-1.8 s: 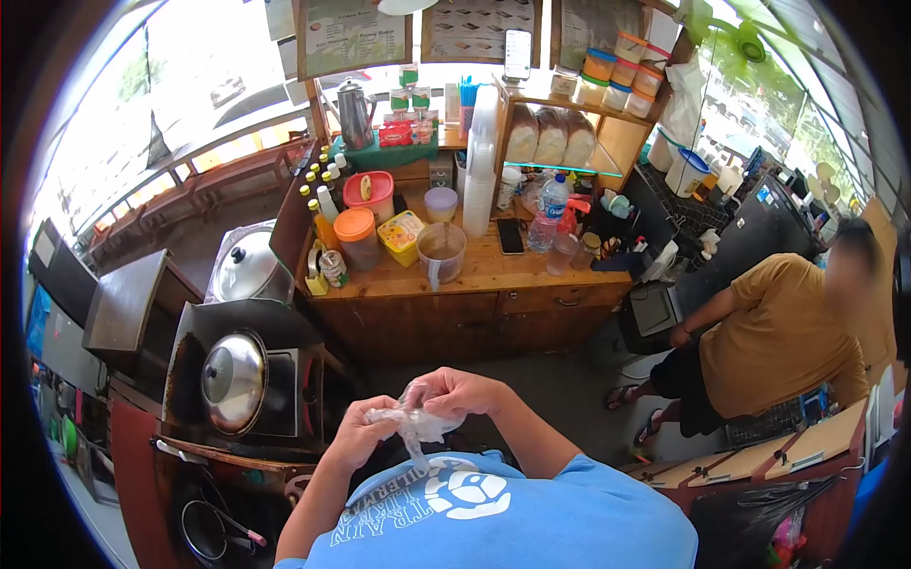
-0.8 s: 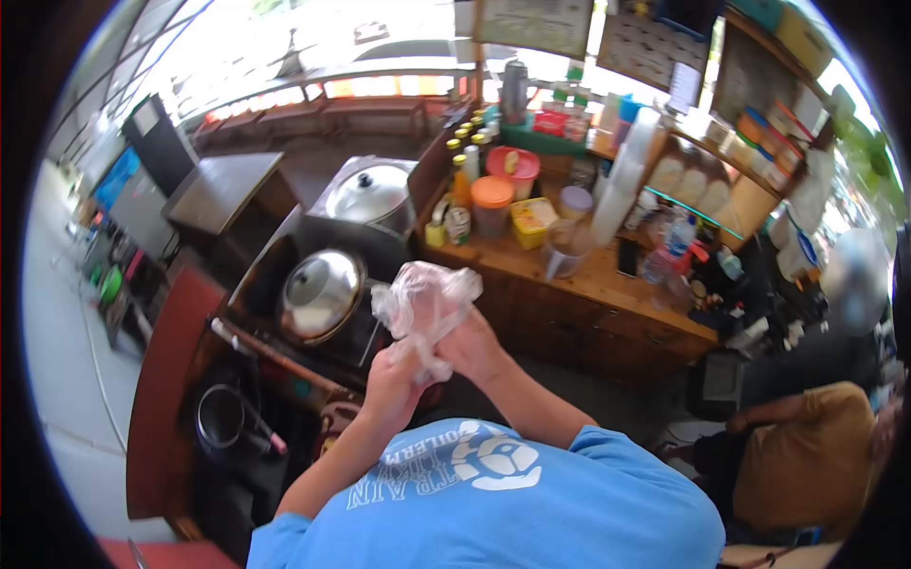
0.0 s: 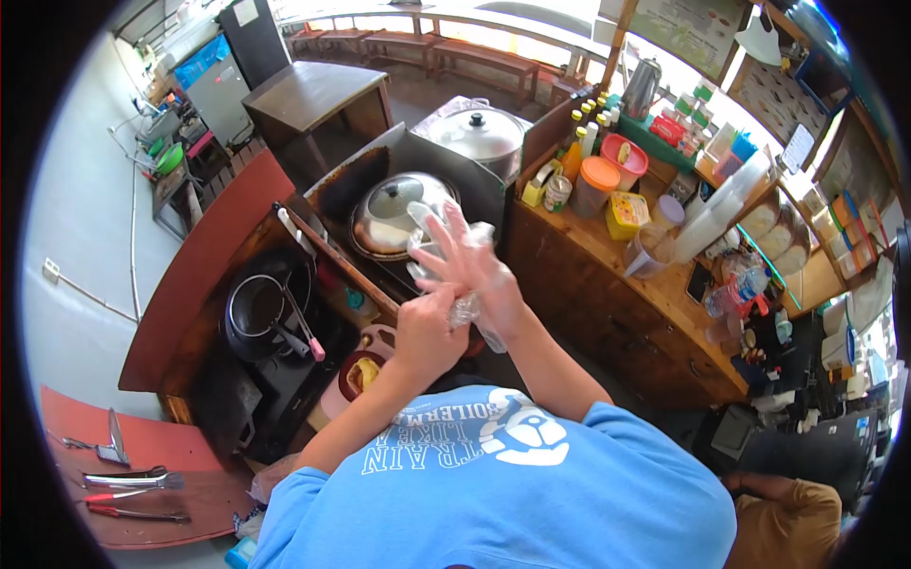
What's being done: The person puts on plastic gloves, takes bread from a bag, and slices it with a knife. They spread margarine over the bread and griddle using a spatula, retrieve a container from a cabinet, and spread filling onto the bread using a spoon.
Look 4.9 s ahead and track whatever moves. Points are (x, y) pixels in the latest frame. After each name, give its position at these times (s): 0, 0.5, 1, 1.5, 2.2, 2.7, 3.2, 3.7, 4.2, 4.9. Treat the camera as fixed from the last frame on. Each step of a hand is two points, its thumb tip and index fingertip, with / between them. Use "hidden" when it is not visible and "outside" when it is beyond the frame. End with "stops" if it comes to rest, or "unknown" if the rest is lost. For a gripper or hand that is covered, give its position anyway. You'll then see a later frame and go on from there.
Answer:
left hand: (464, 308)/(463, 287) (389, 373)/(389, 360) (301, 353)/(313, 345) (336, 389)/(346, 392) (301, 378)/(306, 407) (290, 366)/(297, 380) (330, 377)/(321, 399) (339, 409)/(340, 409) (285, 360)/(333, 340) (361, 395)/(361, 385)
right hand: (487, 236)/(448, 207) (413, 242)/(363, 248) (319, 399)/(312, 358) (373, 377)/(367, 378) (320, 424)/(324, 398) (397, 334)/(389, 329) (342, 404)/(346, 385) (372, 369)/(390, 363) (327, 417)/(330, 413) (331, 409)/(330, 404)

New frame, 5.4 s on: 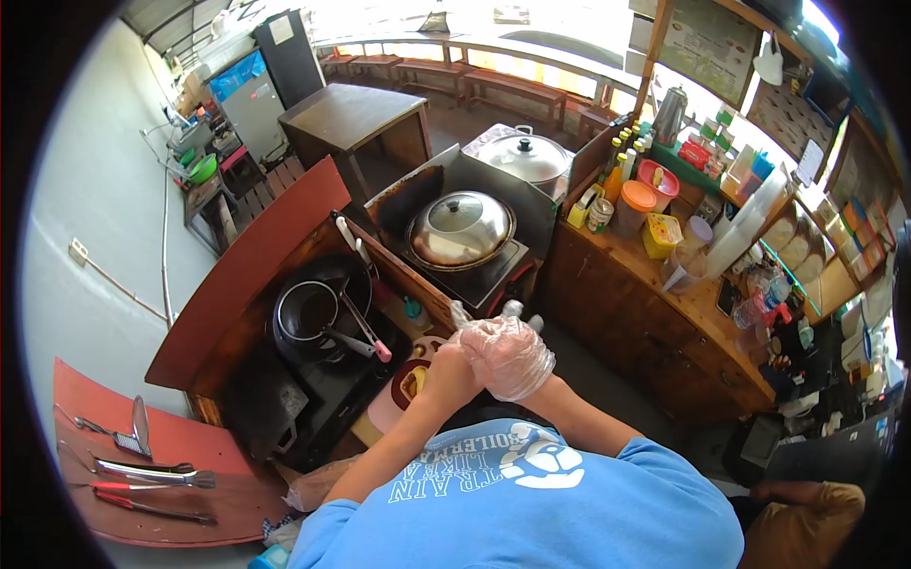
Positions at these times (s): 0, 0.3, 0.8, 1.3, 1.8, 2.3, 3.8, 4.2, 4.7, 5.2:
bread loaf in clear plastic bag: (319, 484) (319, 484) (319, 484) (319, 484) (319, 484) (334, 481) (339, 461) (319, 462) (310, 463) (308, 471)
left hand: (488, 356)/(491, 343) (540, 342)/(548, 316) (556, 277)/(540, 242) (485, 318)/(434, 293) (355, 459)/(327, 452) (307, 478)/(312, 494) (337, 484)/(324, 448) (329, 490)/(282, 468) (322, 491)/(299, 475) (298, 482)/(296, 475)
right hand: (470, 350)/(476, 345) (504, 330)/(503, 320) (528, 319)/(527, 313) (467, 394)/(459, 393) (410, 466)/(408, 461) (437, 424)/(443, 427) (437, 444)/(445, 443) (360, 462)/(366, 454) (324, 480)/(312, 469) (306, 467)/(299, 456)

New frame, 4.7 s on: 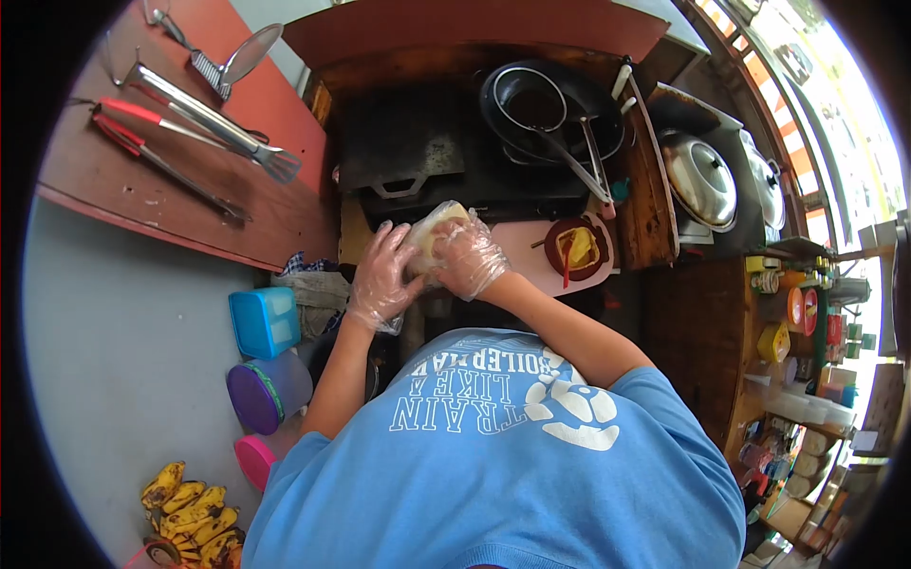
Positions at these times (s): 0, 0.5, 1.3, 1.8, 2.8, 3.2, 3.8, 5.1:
bread loaf in clear plastic bag: (434, 238) (434, 246) (446, 255) (454, 251) (456, 250) (456, 251) (458, 241) (436, 242)
left hand: (423, 277)/(416, 242) (414, 251)/(418, 241) (415, 238)/(406, 236) (418, 232)/(416, 227) (442, 219)/(438, 210) (442, 227)/(445, 223) (412, 206)/(413, 208) (409, 255)/(404, 251)
right hand: (440, 268)/(434, 246) (439, 242)/(438, 223) (439, 222)/(449, 223) (460, 226)/(469, 221) (462, 234)/(471, 236) (466, 243)/(475, 229) (493, 211)/(485, 209) (466, 248)/(450, 245)

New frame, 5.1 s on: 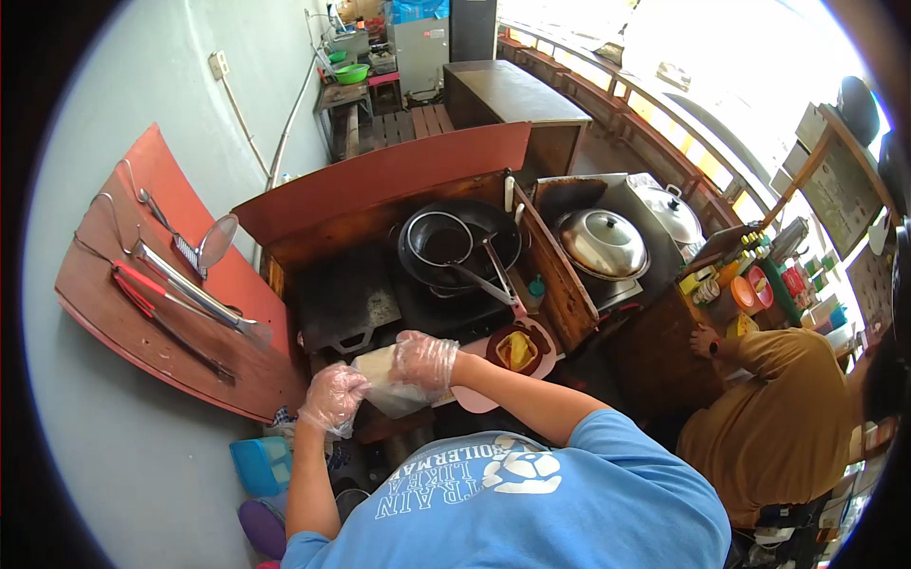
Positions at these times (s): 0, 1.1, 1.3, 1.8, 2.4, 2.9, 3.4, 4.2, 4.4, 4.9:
bread loaf in clear plastic bag: (390, 378) (394, 370) (398, 376) (400, 378) (385, 370) (389, 365) (400, 361) (390, 376) (383, 380) (387, 385)
thick slice of white bread: hidden hidden (405, 366) (389, 351) (320, 328) (342, 292) (353, 304) stops
left hand: (366, 389)/(362, 387) (410, 372)/(398, 353) (403, 380)/(393, 348) (399, 375)/(384, 328) (296, 320)/(310, 307) (338, 284)/(331, 278) (403, 358)/(396, 350) (369, 374)/(366, 367) (344, 374)/(347, 373) (356, 364)/(365, 366)
right hand: (409, 375)/(398, 376) (423, 364)/(419, 357) (433, 375)/(427, 369) (433, 367)/(429, 362) (433, 381)/(430, 379) (433, 379)/(430, 377) (433, 372)/(429, 367) (410, 368)/(411, 319) (396, 356)/(388, 348) (390, 325)/(399, 344)

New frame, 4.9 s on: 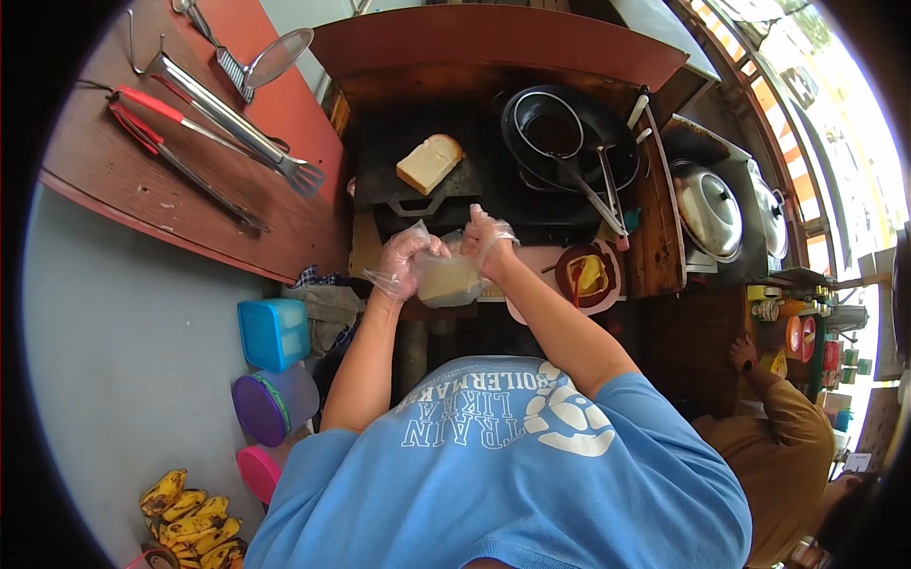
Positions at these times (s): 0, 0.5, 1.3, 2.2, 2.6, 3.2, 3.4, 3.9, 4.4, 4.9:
left hand: (423, 240)/(433, 246) (450, 212)/(445, 230) (439, 224)/(452, 231) (440, 238)/(436, 236) (435, 238)/(424, 240) (440, 244)/(424, 240) (439, 247)/(420, 243) (431, 258)/(428, 257) (426, 273)/(418, 284) (432, 278)/(418, 287)
right hand: (473, 203)/(478, 228) (442, 241)/(447, 227) (452, 239)/(474, 197) (460, 225)/(450, 216) (471, 213)/(446, 217) (445, 232)/(448, 244) (453, 253)/(449, 251) (454, 229)/(453, 229) (463, 243)/(466, 240) (450, 256)/(459, 251)

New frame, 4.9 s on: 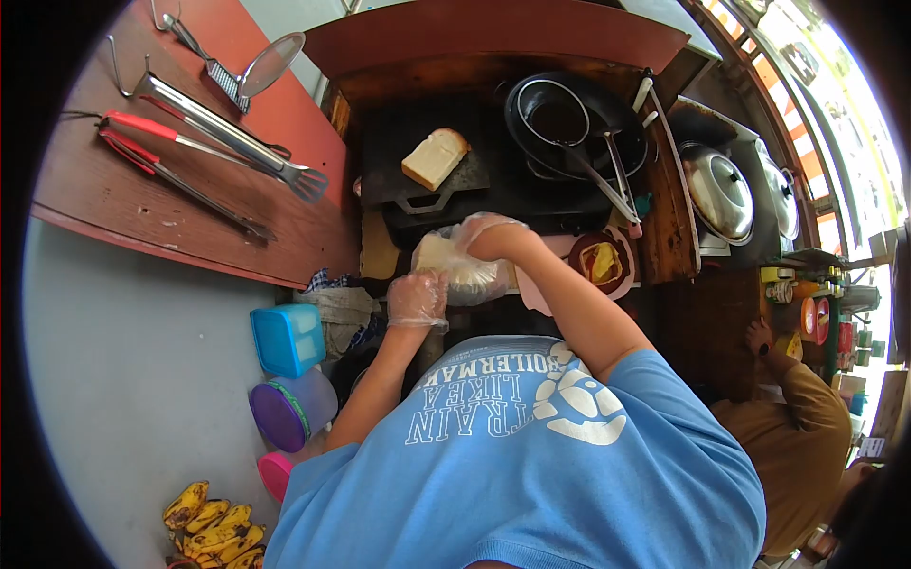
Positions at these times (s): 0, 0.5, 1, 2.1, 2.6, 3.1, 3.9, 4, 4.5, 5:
bread loaf in clear plastic bag: (457, 266) (452, 270) (455, 272) (467, 267) (464, 269) (464, 269) (503, 280) (558, 286) (760, 395) (761, 386)
thick slice of white bread: (434, 158) (434, 158) (434, 158) (434, 158) (434, 158) (434, 158) (444, 152) (445, 151) (447, 187) (456, 278)
left hand: (444, 275)/(431, 285) (445, 275)/(429, 286) (446, 272)/(434, 279) (490, 277)/(466, 268) (532, 318)/(522, 320) (524, 283)/(521, 277) (454, 174)/(436, 139) (457, 174)/(441, 136) (452, 188)/(432, 162) (467, 287)/(446, 260)
right hand: (461, 252)/(470, 246) (467, 257)/(475, 246) (472, 250)/(476, 249) (475, 225)/(488, 235) (478, 203)/(475, 180) (546, 168)/(497, 157) (487, 294)/(498, 281) (540, 290)/(556, 280) (798, 413)/(808, 407) (809, 383)/(807, 390)

